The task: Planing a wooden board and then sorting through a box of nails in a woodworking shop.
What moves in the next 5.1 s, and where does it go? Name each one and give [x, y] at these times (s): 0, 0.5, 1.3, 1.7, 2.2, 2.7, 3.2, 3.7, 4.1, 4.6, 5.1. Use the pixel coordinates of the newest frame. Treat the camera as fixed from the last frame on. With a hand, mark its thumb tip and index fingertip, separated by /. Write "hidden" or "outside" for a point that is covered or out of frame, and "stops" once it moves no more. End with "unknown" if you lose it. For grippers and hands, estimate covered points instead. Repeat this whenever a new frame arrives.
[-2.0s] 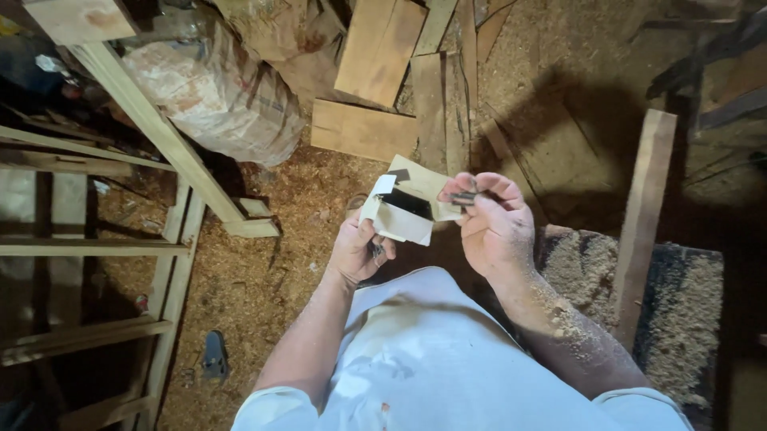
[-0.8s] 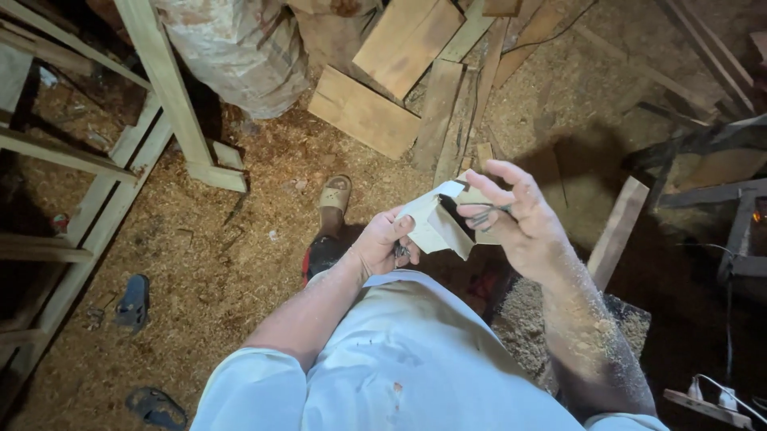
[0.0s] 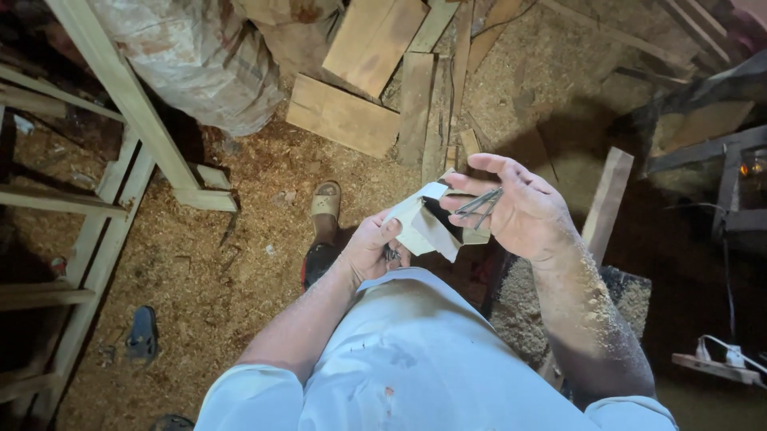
small cardboard nail box: [427, 220] [427, 222] [428, 223] [437, 206] [499, 225] [500, 219] [447, 200] [442, 207] [453, 197] [496, 208] [505, 199]
bunch of steel nails: [479, 204] [472, 208] [466, 211] [519, 220] [511, 220] [503, 219] [496, 218] [492, 220] [513, 205] [581, 235] [533, 291]
left hand: [400, 220]/[410, 219] [399, 222]/[410, 220] [399, 223]/[412, 223] [411, 217]/[410, 207] [488, 234]/[468, 219] [486, 236]/[459, 220] [425, 209]/[422, 191] [415, 209]/[421, 204] [423, 211]/[427, 209] [473, 217]/[483, 219] [495, 191]/[494, 206]
right hand: [507, 175]/[474, 161] [477, 208]/[468, 164] [468, 208]/[469, 151] [528, 193]/[521, 190] [503, 206]/[496, 210] [483, 206]/[472, 209] [520, 188]/[508, 197] [517, 183]/[503, 201] [550, 173]/[529, 190] [614, 202]/[599, 204] [544, 248]/[547, 250]

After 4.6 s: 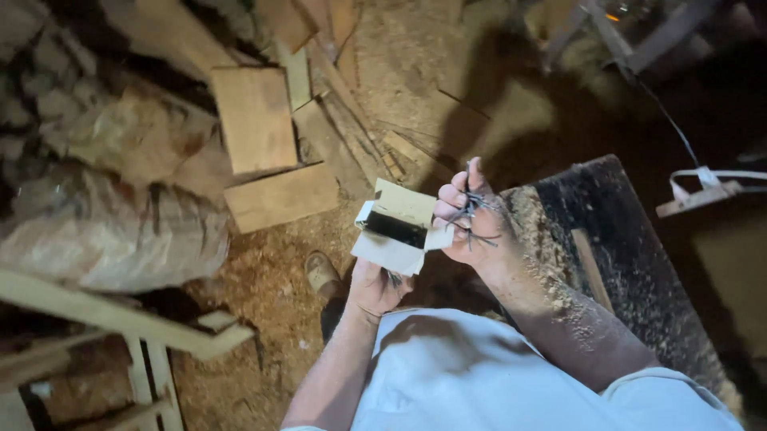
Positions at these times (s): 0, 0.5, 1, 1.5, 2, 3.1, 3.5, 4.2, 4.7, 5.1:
small cardboard nail box: [397, 229] [403, 217] [402, 248] [416, 292] [456, 305] outside outside outside outside outside
bunch of steel nails: [470, 210] [470, 278] [390, 324] [403, 368] hidden outside outside outside outside outside
left hand: [382, 251]/[394, 244] [388, 214]/[402, 223] [377, 210]/[378, 244] [406, 245]/[403, 268] [487, 280]/[478, 290] outside outside outside outside outside
right hand: [477, 163]/[460, 179] [456, 235]/[458, 236] [414, 278]/[414, 281] [444, 329]/[435, 335] [458, 333]/[455, 332] outside outside outside outside outside

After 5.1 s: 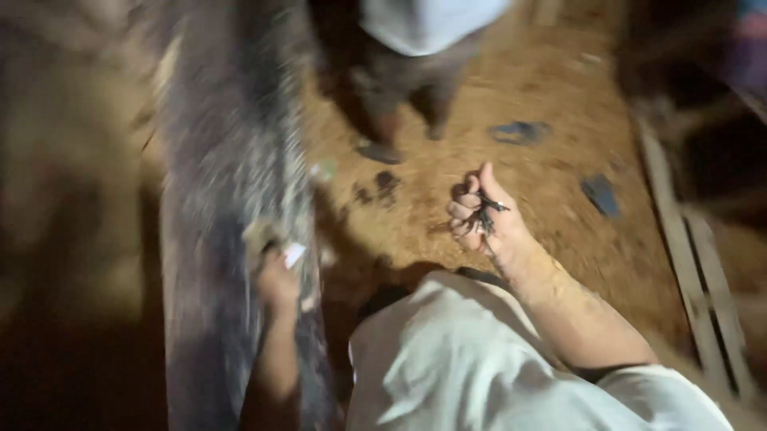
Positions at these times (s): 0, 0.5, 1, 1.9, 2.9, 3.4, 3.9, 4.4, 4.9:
small cardboard nail box: [272, 245] [246, 263] [235, 274] stops
bunch of steel nails: [485, 215] [443, 256] [420, 297] [386, 360] [360, 409] [349, 413] [335, 388] [305, 399] [304, 400]
left hand: [302, 257]/[286, 244] [257, 282]/[235, 254] [450, 356]/[454, 360] [379, 365]/[374, 367] outside outside [305, 401]/[312, 394] [288, 396]/[294, 386] [290, 389]/[291, 380]
right hand: [487, 170]/[473, 191] [458, 215]/[450, 234] [458, 335]/[452, 344] [409, 345]/[402, 338] [406, 401]/[380, 397] [399, 405]/[363, 391] [376, 377]/[347, 364] [368, 406]/[316, 371] [365, 402]/[313, 371]

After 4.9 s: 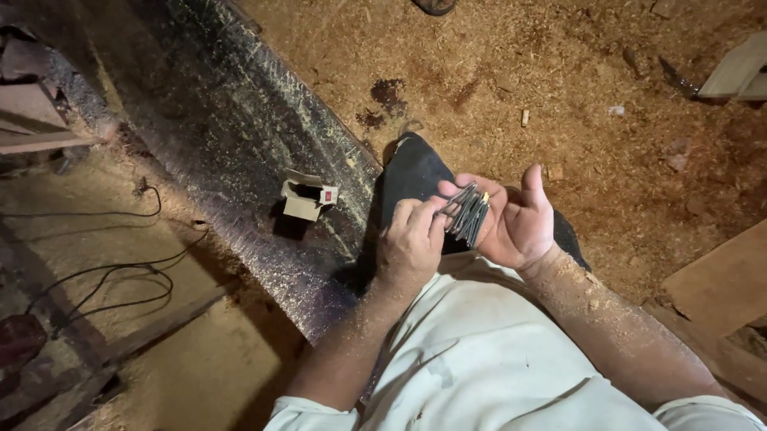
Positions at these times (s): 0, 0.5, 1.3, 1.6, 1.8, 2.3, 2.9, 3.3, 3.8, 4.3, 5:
left hand: [446, 214]/[441, 204] [451, 218]/[442, 209] [436, 219]/[432, 210] [411, 229]/[408, 206] [408, 216]/[412, 211] [450, 224]/[443, 217] [453, 222]/[447, 217] [448, 227]/[444, 227] [431, 225]/[435, 210] [430, 208]/[439, 213] [420, 207]/[425, 196]
right hand: [540, 167]/[458, 175] [531, 169]/[453, 180] [540, 164]/[459, 174] [557, 164]/[457, 171] [556, 166]/[457, 172] [542, 166]/[459, 173] [516, 168]/[454, 176] [472, 188]/[457, 187] [478, 186]/[477, 190] [456, 207]/[459, 213] [513, 170]/[468, 178]

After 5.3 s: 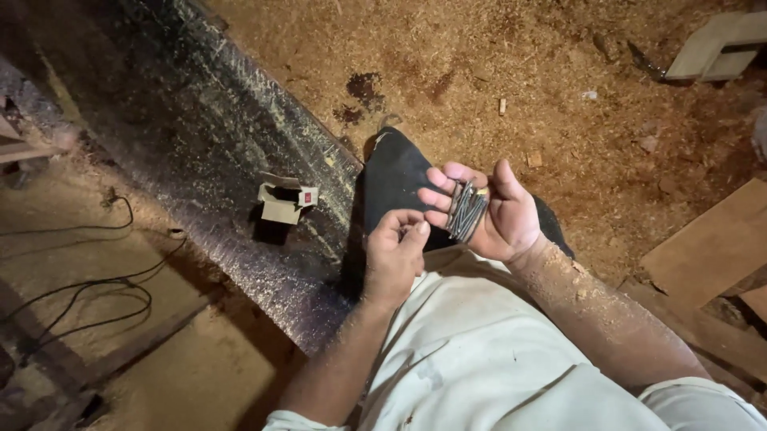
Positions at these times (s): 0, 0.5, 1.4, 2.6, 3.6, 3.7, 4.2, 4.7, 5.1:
bunch of steel nails: [466, 212] [452, 225] [445, 228] [462, 201] [470, 205] [472, 205] [470, 204] [480, 205] [495, 199]
left hand: [420, 223]/[419, 217] [439, 208]/[434, 207] [417, 201]/[421, 197] [426, 191]/[425, 185] [440, 173]/[437, 174] [415, 176]/[413, 170] [452, 210]/[446, 200] [423, 206]/[423, 204] [409, 207]/[415, 198]
right hand: [504, 161]/[449, 168] [487, 172]/[426, 181] [499, 167]/[418, 181] [539, 146]/[446, 155] [543, 154]/[453, 157] [548, 150]/[458, 153] [551, 152]/[458, 154] [542, 148]/[461, 157] [578, 149]/[486, 148]

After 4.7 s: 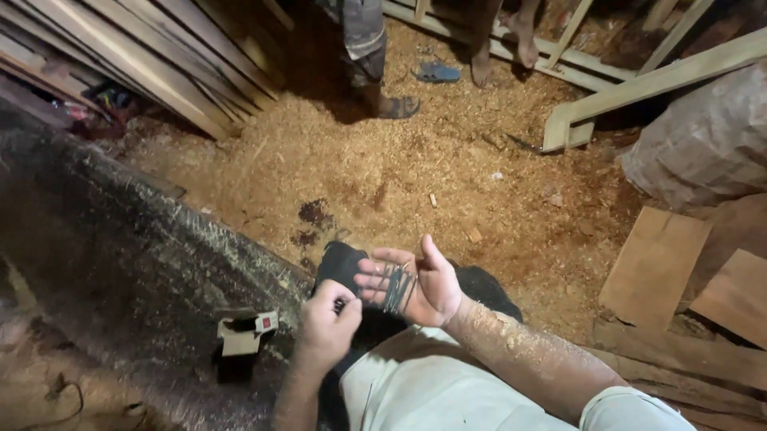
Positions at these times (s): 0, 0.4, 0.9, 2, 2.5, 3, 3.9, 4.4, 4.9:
bunch of steel nails: [397, 289] [402, 280] [401, 283] [401, 287] [395, 295] [393, 299] [390, 299] [395, 301] [385, 303]
left hand: [353, 302]/[353, 300] [339, 305]/[342, 297] [379, 305]/[377, 301] [319, 306]/[326, 313] [360, 293]/[364, 286] [391, 293]/[385, 292] [365, 292]/[368, 282] [393, 291]/[393, 282] [381, 279]/[380, 272]
right hand: [427, 234]/[371, 255] [445, 229]/[382, 245] [450, 233]/[381, 244] [444, 236]/[380, 250] [442, 243]/[371, 257] [437, 245]/[362, 261] [437, 245]/[364, 262] [431, 246]/[359, 263] [423, 247]/[359, 268]

